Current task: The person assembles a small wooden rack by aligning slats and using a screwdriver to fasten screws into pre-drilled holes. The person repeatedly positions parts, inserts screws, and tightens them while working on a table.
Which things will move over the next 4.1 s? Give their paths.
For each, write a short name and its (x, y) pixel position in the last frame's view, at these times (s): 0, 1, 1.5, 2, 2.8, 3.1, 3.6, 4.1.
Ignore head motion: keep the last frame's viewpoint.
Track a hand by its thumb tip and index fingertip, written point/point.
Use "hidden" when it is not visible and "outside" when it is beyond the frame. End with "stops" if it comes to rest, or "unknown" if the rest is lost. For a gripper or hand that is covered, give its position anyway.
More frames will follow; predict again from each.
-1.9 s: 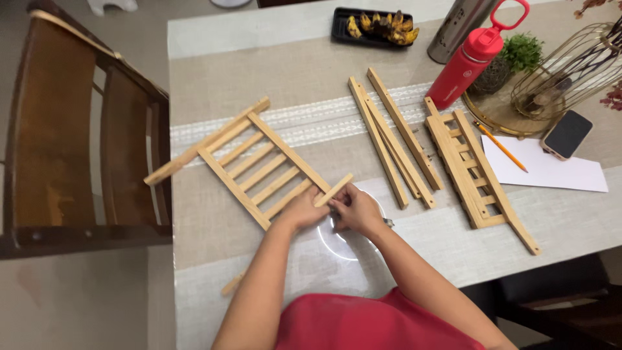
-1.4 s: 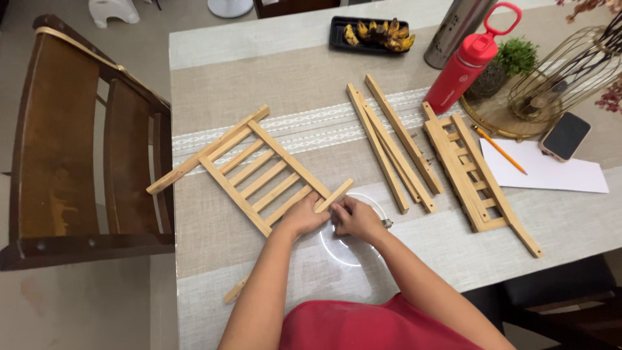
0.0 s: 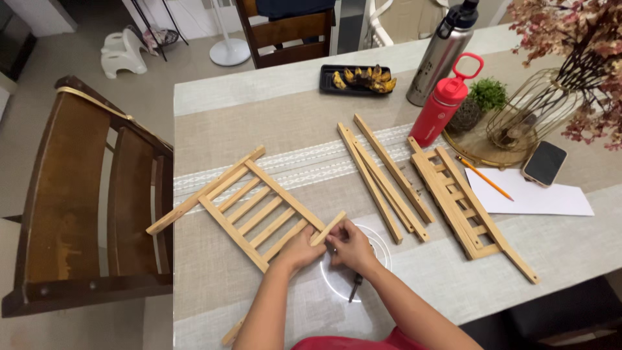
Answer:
slatted wooden rack panel with side rail: (258, 214) (254, 201) (255, 204) (256, 205) (257, 207) (258, 203) (259, 204) (262, 210)
small metal screw: hidden hidden hidden hidden (326, 231) (330, 227) (418, 185) hidden
left hand: (323, 247)/(318, 227) (324, 237)/(318, 220) (324, 233)/(314, 220) (323, 233)/(318, 216) (325, 231)/(319, 219) (327, 233)/(320, 219) (327, 235)/(320, 222) (328, 244)/(323, 228)
right hand: (327, 236)/(332, 234) (324, 228)/(329, 231) (325, 227)/(329, 227) (326, 226)/(331, 225) (327, 226)/(331, 224) (336, 231)/(340, 229) (422, 189)/(424, 186) (410, 191)/(408, 185)

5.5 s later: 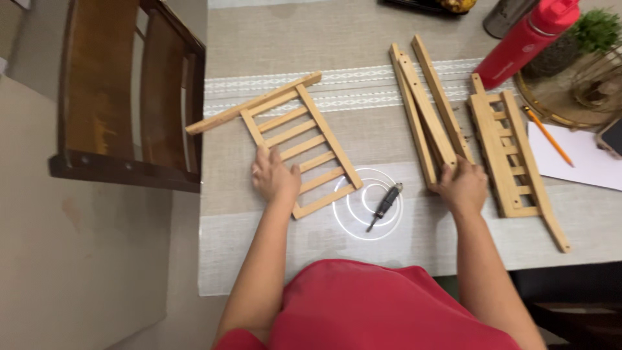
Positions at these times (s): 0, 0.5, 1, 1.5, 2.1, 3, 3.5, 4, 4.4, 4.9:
slatted wooden rack panel with side rail: (294, 144) (291, 150) (285, 166) (280, 161) (290, 125) stops
black screwdriver: (386, 203) (386, 203) (392, 191) (403, 194) (402, 193) (365, 202) (368, 194) (355, 193) stops
left hand: (297, 166)/(274, 147) (273, 171)/(256, 157) (255, 163)/(259, 142) (324, 147)/(308, 133) (335, 186)/(321, 160) (330, 182)/(317, 169) (333, 173)/(311, 168) (318, 163)/(327, 175) (321, 166)/(332, 179) (322, 168)/(332, 177)
right hand: (442, 168)/(459, 157) (414, 203)/(404, 172) (397, 203)/(399, 189) (405, 207)/(408, 195) (403, 204)/(407, 197) (367, 216)/(371, 208) (372, 204)/(373, 200) (363, 203)/(363, 201) (369, 191)/(355, 204) (365, 196)/(357, 201)

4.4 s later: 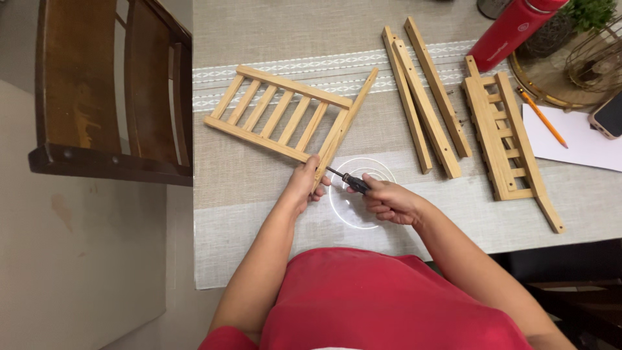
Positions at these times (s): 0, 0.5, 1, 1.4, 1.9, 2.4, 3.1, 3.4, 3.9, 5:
black screwdriver: (354, 182) (351, 182) (353, 187) (351, 185) (346, 188) stops
left hand: (314, 155)/(325, 168) (316, 156)/(326, 166) (318, 158)/(328, 170) (321, 161)/(329, 174) (323, 162)/(325, 184) (322, 165)/(324, 187) (321, 163)/(324, 185) (320, 162)/(324, 182) stops
right hand: (363, 179)/(349, 193) (359, 185)/(351, 190) (357, 182)/(352, 186) (355, 186)/(356, 191) (346, 193)/(348, 199) (343, 194)/(350, 194) (350, 198)/(337, 197) (351, 200)/(347, 198) (356, 189)/(346, 194) (354, 192)/(352, 196)

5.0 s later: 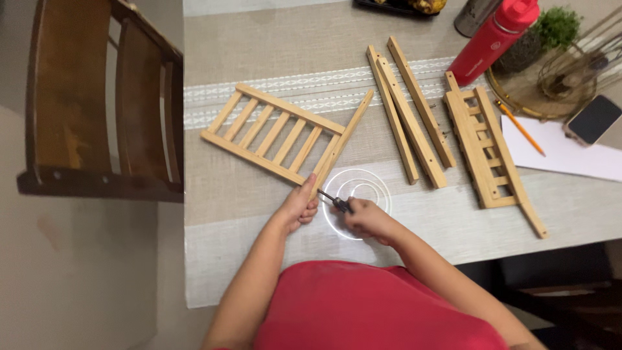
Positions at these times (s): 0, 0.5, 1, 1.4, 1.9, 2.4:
slatted wooden rack panel with side rail: (279, 133) (279, 129) (279, 129) (274, 127) (264, 121) (267, 124)
black screwdriver: (339, 203) (342, 196) (340, 203) (338, 191) (336, 186) (343, 182)
left hand: (312, 173)/(318, 192) (313, 172)/(319, 189) (314, 172)/(320, 189) (324, 178)/(324, 187) (320, 164)/(322, 176) (329, 177)/(325, 181)
right hand: (345, 203)/(344, 207) (348, 203)/(347, 196) (341, 208)/(334, 209) (341, 187)/(336, 183) (341, 191)/(342, 187) (346, 180)/(342, 177)

